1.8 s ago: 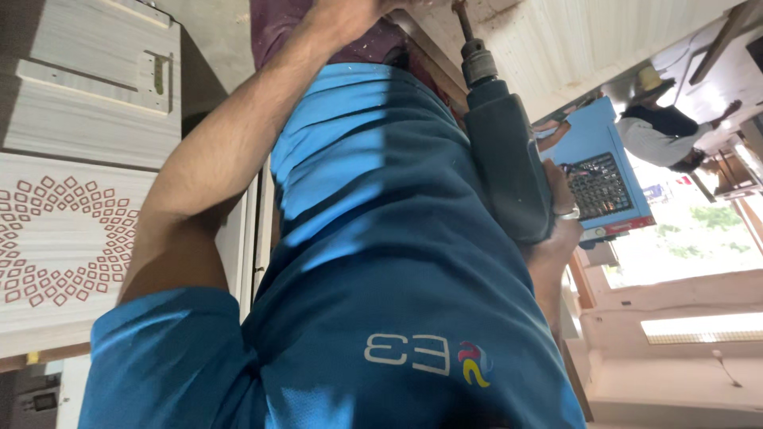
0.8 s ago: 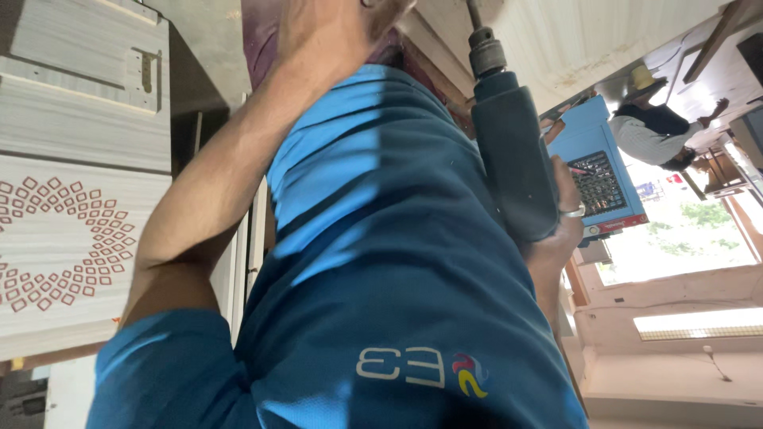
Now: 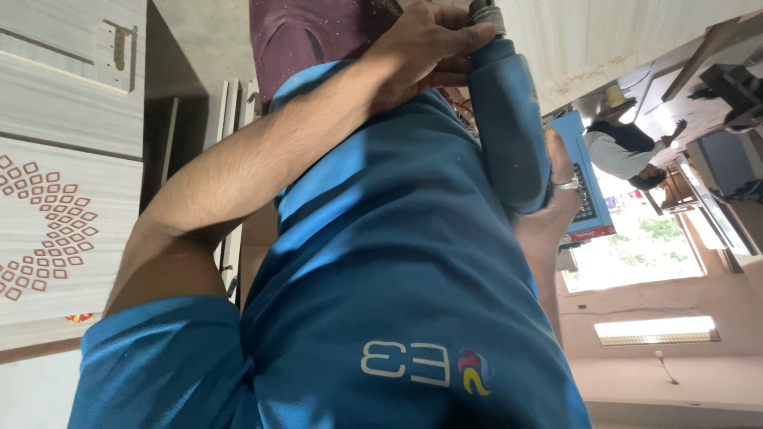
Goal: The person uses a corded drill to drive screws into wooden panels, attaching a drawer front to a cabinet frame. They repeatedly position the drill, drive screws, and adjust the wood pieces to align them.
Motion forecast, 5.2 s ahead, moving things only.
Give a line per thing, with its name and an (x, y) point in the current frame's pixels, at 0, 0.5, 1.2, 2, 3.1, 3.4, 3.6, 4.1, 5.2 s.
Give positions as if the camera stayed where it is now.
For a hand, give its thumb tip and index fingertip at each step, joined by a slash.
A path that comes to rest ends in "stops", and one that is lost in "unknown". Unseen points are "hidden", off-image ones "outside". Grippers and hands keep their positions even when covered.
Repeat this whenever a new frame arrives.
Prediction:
blue corded drill: (508, 119) (505, 117) (486, 109) (489, 122) (496, 128) stops
left hand: (488, 28)/(497, 36) (484, 27)/(492, 32) (513, 47)/(501, 59) (501, 64)/(496, 64) (505, 62)/(497, 64) (507, 64)/(499, 58) (507, 61)/(501, 55) (505, 66)/(498, 55) (497, 74)/(492, 59)
right hand: (503, 164)/(545, 129) (497, 165)/(541, 129) (470, 160)/(532, 96) (496, 167)/(527, 107) (512, 164)/(530, 107) (513, 163)/(525, 110) (515, 161)/(526, 106) (514, 161)/(526, 106) (517, 157)/(518, 108)

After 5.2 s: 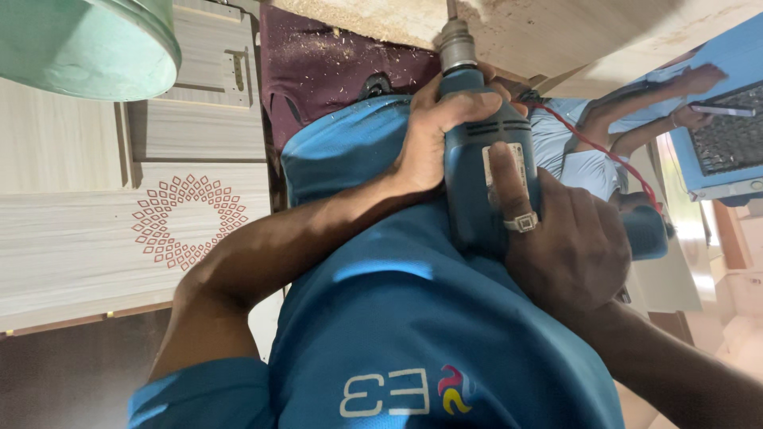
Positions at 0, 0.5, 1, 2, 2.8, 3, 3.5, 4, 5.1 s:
blue corded drill: (484, 161) (481, 161) (492, 218) (475, 217) (483, 210) (487, 193) (460, 195) (419, 205) (439, 209)
left hand: (482, 101)/(493, 72) (473, 51)/(506, 51) outside (375, 28)/(346, 25) (399, 30)/(374, 32) (392, 31)/(378, 33) (378, 41)/(373, 51) (381, 50)/(379, 63) (389, 52)/(384, 68)
right hand: (510, 191)/(498, 144) (472, 238)/(528, 155) (500, 274)/(546, 214) (458, 282)/(500, 210) (508, 286)/(535, 197) (514, 270)/(524, 181) (498, 269)/(505, 187) (449, 297)/(464, 208) (471, 307)/(487, 224)

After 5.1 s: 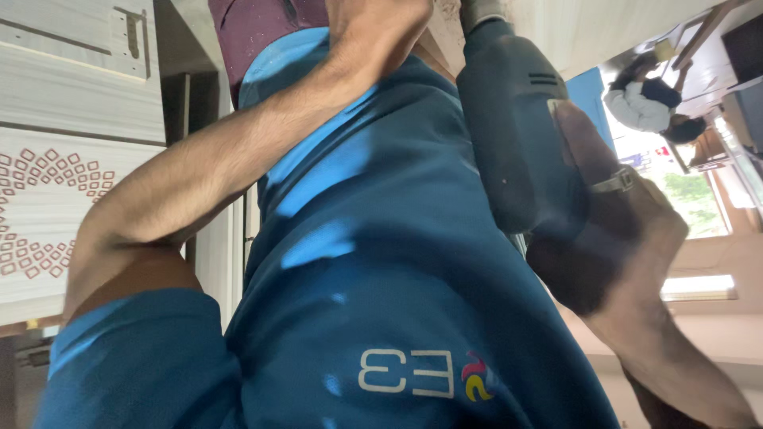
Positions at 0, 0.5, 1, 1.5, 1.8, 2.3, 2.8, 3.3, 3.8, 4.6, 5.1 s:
blue corded drill: (519, 129) (576, 129) (675, 219) (596, 216) (563, 184) (564, 170) (566, 166) (623, 159) (629, 131) (638, 128) (651, 132)
long pale wooden panel: hidden hidden hidden (757, 38) (757, 38) (757, 38) (757, 38) outside outside outside outside
left hand: outside/(400, 17) outside outside outside outside outside outside outside outside outside outside
right hand: (543, 228)/(583, 133) (574, 221)/(637, 129) (654, 296)/(754, 221) (557, 258)/(628, 220) (526, 231)/(568, 188) (528, 210)/(549, 182) (535, 200)/(552, 179) (577, 202)/(607, 172) (587, 171)/(635, 140) (609, 159)/(664, 116) (619, 161)/(679, 121)

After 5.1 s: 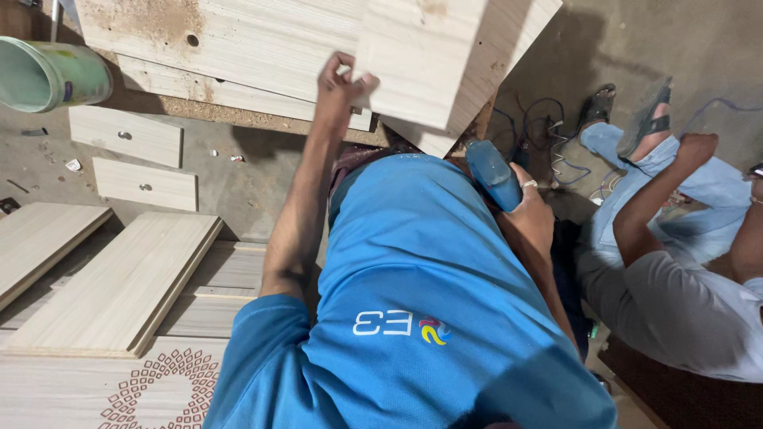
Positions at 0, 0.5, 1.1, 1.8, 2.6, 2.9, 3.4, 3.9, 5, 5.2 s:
blue corded drill: (492, 174) (494, 173) (483, 169) (533, 168) (517, 176) (522, 175) (521, 163) (527, 125) (446, 100) (449, 100)
long pale wooden panel: (423, 57) (343, 29) outside outside outside outside outside outside hidden hidden
short pale wooden panel: (501, 60) (501, 60) (466, 71) (557, 10) (523, 31) (573, 22) (436, 28) (380, 79) (382, 106) (382, 106)
left hand: (375, 79)/(361, 71) (265, 16)/(255, 6) (416, 99)/(415, 56) (453, 61)/(451, 51) outside outside outside (283, 74)/(275, 87) (395, 86)/(405, 83) (402, 86)/(409, 88)
right hand: (482, 196)/(516, 163) (493, 199)/(515, 159) (485, 204)/(509, 161) (509, 190)/(553, 175) (502, 205)/(534, 179) (506, 203)/(540, 177) (504, 191)/(541, 165) (512, 170)/(559, 126) (462, 118)/(454, 60) (460, 107)/(449, 53)

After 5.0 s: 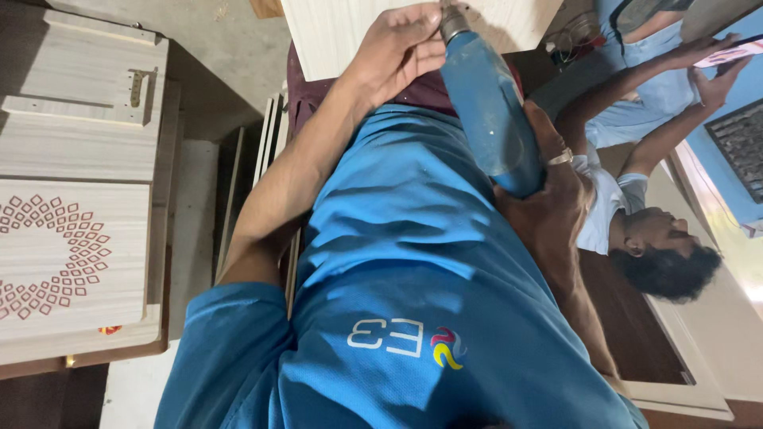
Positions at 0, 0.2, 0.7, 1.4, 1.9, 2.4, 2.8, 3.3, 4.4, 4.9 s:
blue corded drill: (489, 110) (491, 104) (492, 93) (474, 95) (458, 90) (459, 86) (459, 91) (462, 103) (462, 91) (461, 93)
right hand: (500, 170)/(532, 105) (506, 162)/(533, 99) (510, 138)/(532, 83) (483, 150)/(516, 57) (461, 157)/(499, 62) (466, 153)/(495, 53) (470, 171)/(494, 81) (475, 175)/(493, 141) (462, 141)/(493, 58) (461, 146)/(492, 76)

